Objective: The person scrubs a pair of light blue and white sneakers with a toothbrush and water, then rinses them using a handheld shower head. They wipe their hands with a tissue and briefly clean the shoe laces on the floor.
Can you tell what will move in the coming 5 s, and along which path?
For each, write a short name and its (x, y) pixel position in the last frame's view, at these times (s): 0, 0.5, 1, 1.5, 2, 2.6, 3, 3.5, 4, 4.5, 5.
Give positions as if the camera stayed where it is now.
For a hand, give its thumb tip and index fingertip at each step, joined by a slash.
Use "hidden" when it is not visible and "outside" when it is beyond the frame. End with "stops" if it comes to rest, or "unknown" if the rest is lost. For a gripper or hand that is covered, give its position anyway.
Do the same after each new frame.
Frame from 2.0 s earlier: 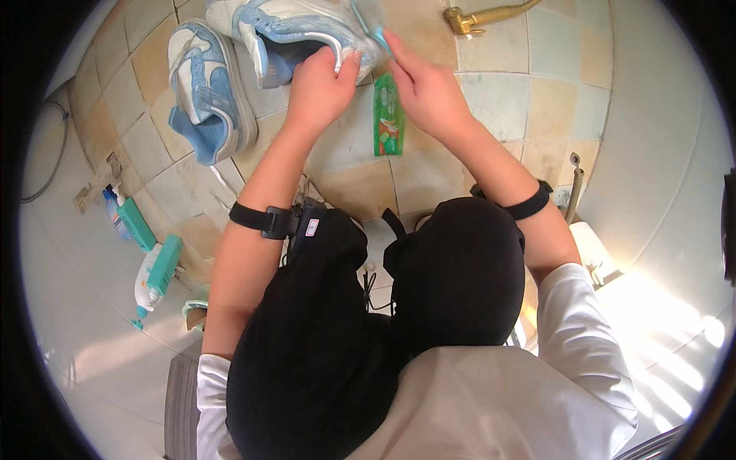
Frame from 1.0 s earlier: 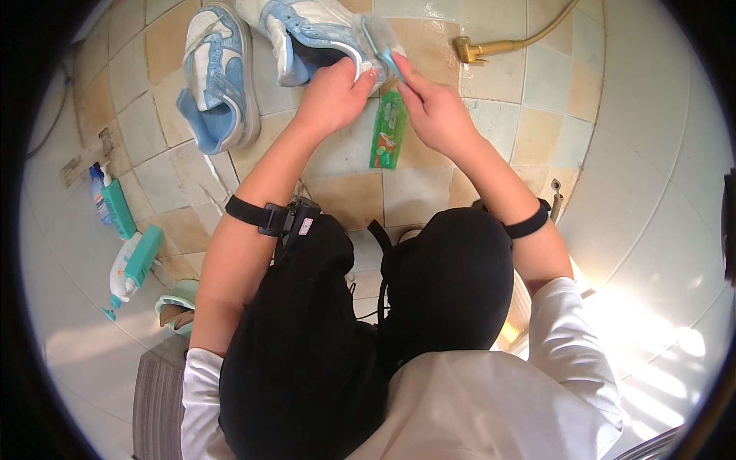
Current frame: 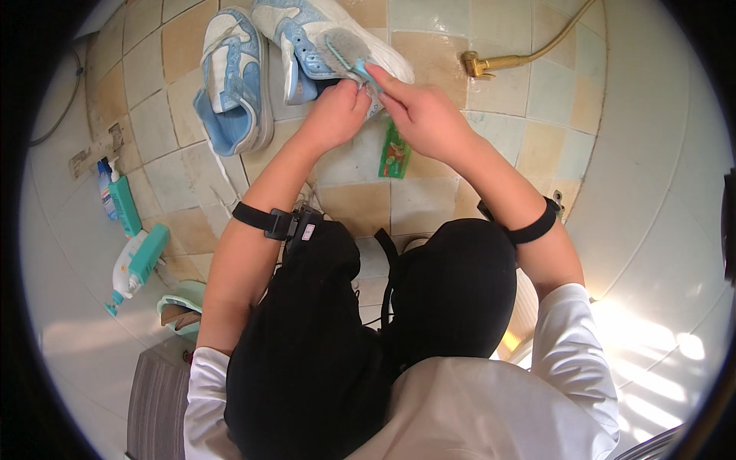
light blue and white sneaker: (328, 48) (333, 51) (334, 52) (337, 49) (336, 47) (340, 42) (340, 40) (328, 64) (344, 84) (340, 81) (337, 83)
light blue scrub brush: (362, 67) (379, 84) (401, 74) (376, 44) (366, 39) (390, 31) (366, 17) (441, 42) (391, 33) (368, 58) (375, 53)
left hand: (366, 90)/(357, 94) (370, 85)/(366, 81) (373, 89)/(361, 96) (373, 78)/(360, 80) (374, 78)/(359, 87) (374, 77)/(358, 79) (375, 79)/(364, 70) (335, 131)/(335, 115) (371, 95)/(368, 74) (365, 87)/(361, 64) (363, 92)/(359, 70)
right hand: (389, 100)/(371, 67) (404, 124)/(384, 87) (421, 112)/(403, 75) (401, 77)/(382, 49) (390, 67)/(372, 36) (412, 69)/(405, 41) (389, 42)/(380, 17) (449, 71)/(447, 39) (413, 72)/(390, 40) (404, 82)/(382, 54) (417, 75)/(397, 44)

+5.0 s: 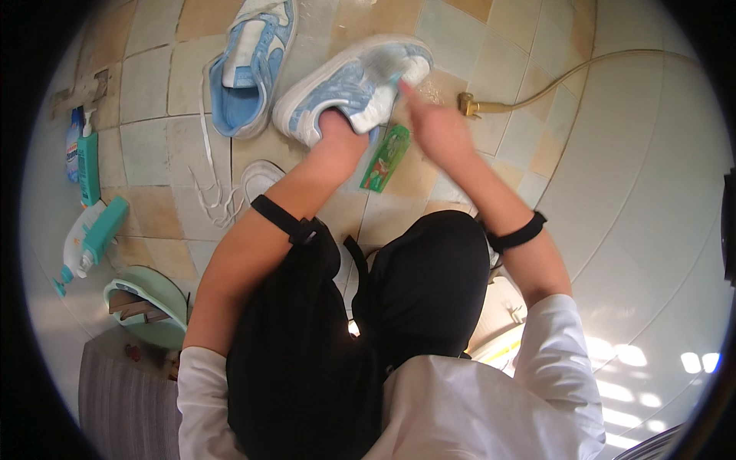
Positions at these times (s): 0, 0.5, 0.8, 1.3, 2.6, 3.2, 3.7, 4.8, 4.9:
light blue scrub brush: (396, 74) (394, 60) (397, 62) (397, 54) (378, 53) (382, 50) (360, 88) (320, 134) (335, 117)
left hand: (373, 105)/(373, 84) (361, 110)/(364, 91) (364, 103)/(370, 81) (368, 101)/(372, 81) (367, 100)/(371, 79) (376, 100)/(373, 79) (352, 94)/(369, 78) unknown
right hand: (427, 104)/(417, 72) (417, 98)/(404, 68) (409, 85)/(399, 59) (413, 90)/(402, 61) (397, 86)/(385, 60) (389, 77)/(372, 56) (388, 110)/(370, 87) (363, 156)/(343, 132) (384, 138)/(364, 111)

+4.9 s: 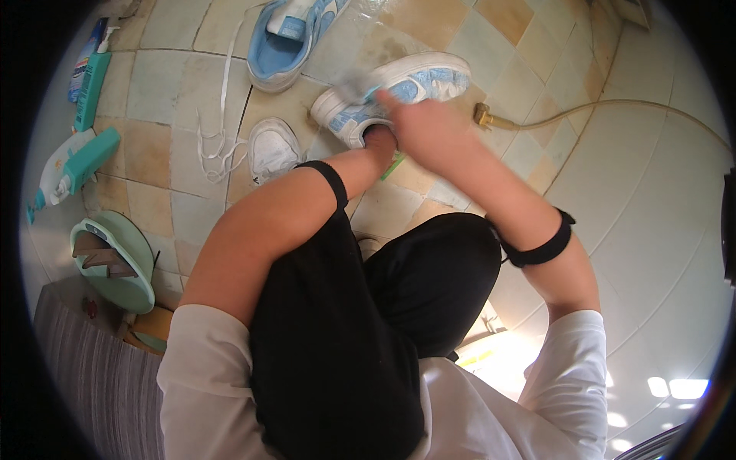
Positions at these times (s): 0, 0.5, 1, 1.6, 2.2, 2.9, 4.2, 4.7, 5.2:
light blue scrub brush: (368, 93) (428, 68) (430, 98) (478, 117) (425, 49) (427, 76) (412, 80) (363, 100) (343, 104)
right hand: (411, 125)/(397, 95) (444, 110)/(432, 81) (448, 131)/(447, 102) (470, 135)/(485, 115) (431, 75)/(427, 51) (442, 113)/(428, 92) (419, 115)/(412, 88) (394, 134)/(381, 104) (379, 138)/(364, 104)

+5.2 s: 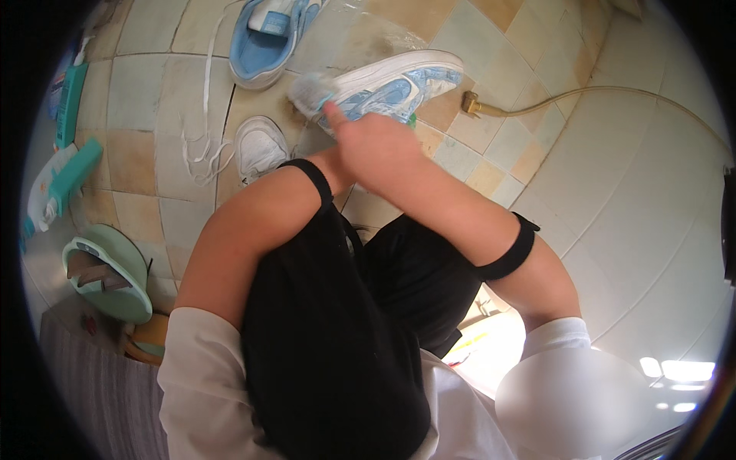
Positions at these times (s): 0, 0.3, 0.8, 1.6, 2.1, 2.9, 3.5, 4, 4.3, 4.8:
light blue scrub brush: (323, 101) (440, 70) (395, 74) (458, 85) (458, 75) (444, 75) (421, 71) (413, 70) (438, 76) (458, 91)
right hand: (363, 134)/(345, 99) (447, 97)/(435, 69) (404, 115)/(394, 85) (456, 113)/(459, 89) (446, 103)/(449, 79) (440, 106)/(445, 80) (436, 103)/(441, 78) (426, 102)/(430, 75) (445, 109)/(449, 85) (465, 113)/(460, 98)

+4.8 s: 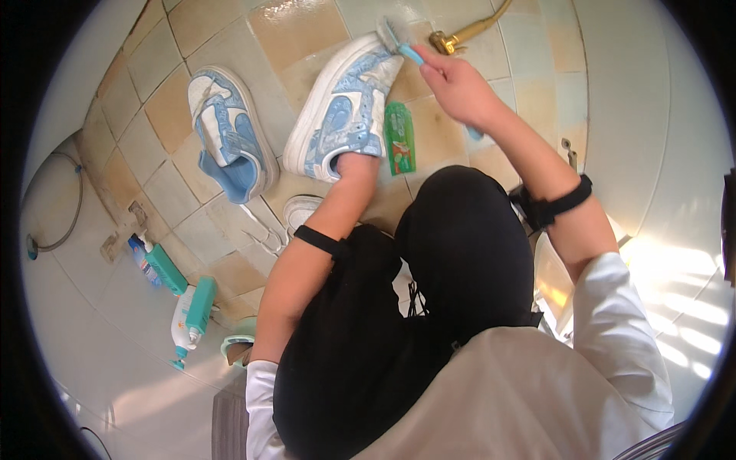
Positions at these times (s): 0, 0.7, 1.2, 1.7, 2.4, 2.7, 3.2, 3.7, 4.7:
light blue and white sneaker: hidden hidden hidden (325, 82) (308, 84) (306, 86) (303, 87) (308, 80) (317, 83)
light blue scrub brush: (407, 51) (395, 42) (425, 59) (407, 59) (376, 33) (366, 26) (350, 82) (341, 67) (370, 120)
right hand: (429, 66)/(420, 52) (408, 57)/(394, 43) (431, 72)/(423, 56) (422, 70)/(416, 52) (388, 60)/(379, 36) (380, 56)/(373, 30) (383, 92)/(363, 63) (369, 98)/(347, 71) (400, 139)/(373, 118)

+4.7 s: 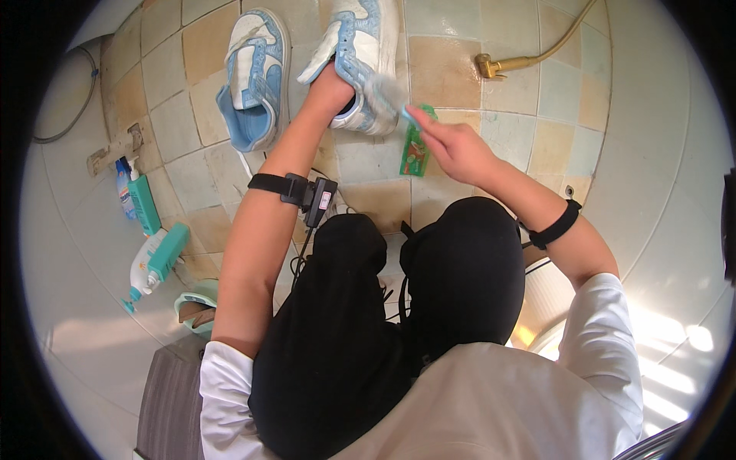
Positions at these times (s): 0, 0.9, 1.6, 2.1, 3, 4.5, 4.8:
light blue and white sneaker: (361, 60) (372, 53) (380, 83) (374, 79) (367, 60) hidden hidden
light blue scrub brush: (403, 110) (432, 105) (458, 73) (457, 104) (451, 70) (393, 89) (416, 75)
green detergent bottle: (415, 144) (415, 144) (415, 144) (400, 122) (400, 133) stops
left hand: (364, 60)/(357, 48) (394, 77)/(387, 48) (410, 79)/(384, 95) (418, 66)/(386, 77) (400, 33)/(397, 48) unknown
right hand: (425, 137)/(406, 109) (448, 147)/(439, 118) (466, 99)/(459, 74) (464, 119)/(461, 97) (449, 127)/(447, 93) (426, 127)/(410, 92) (438, 117)/(425, 81)

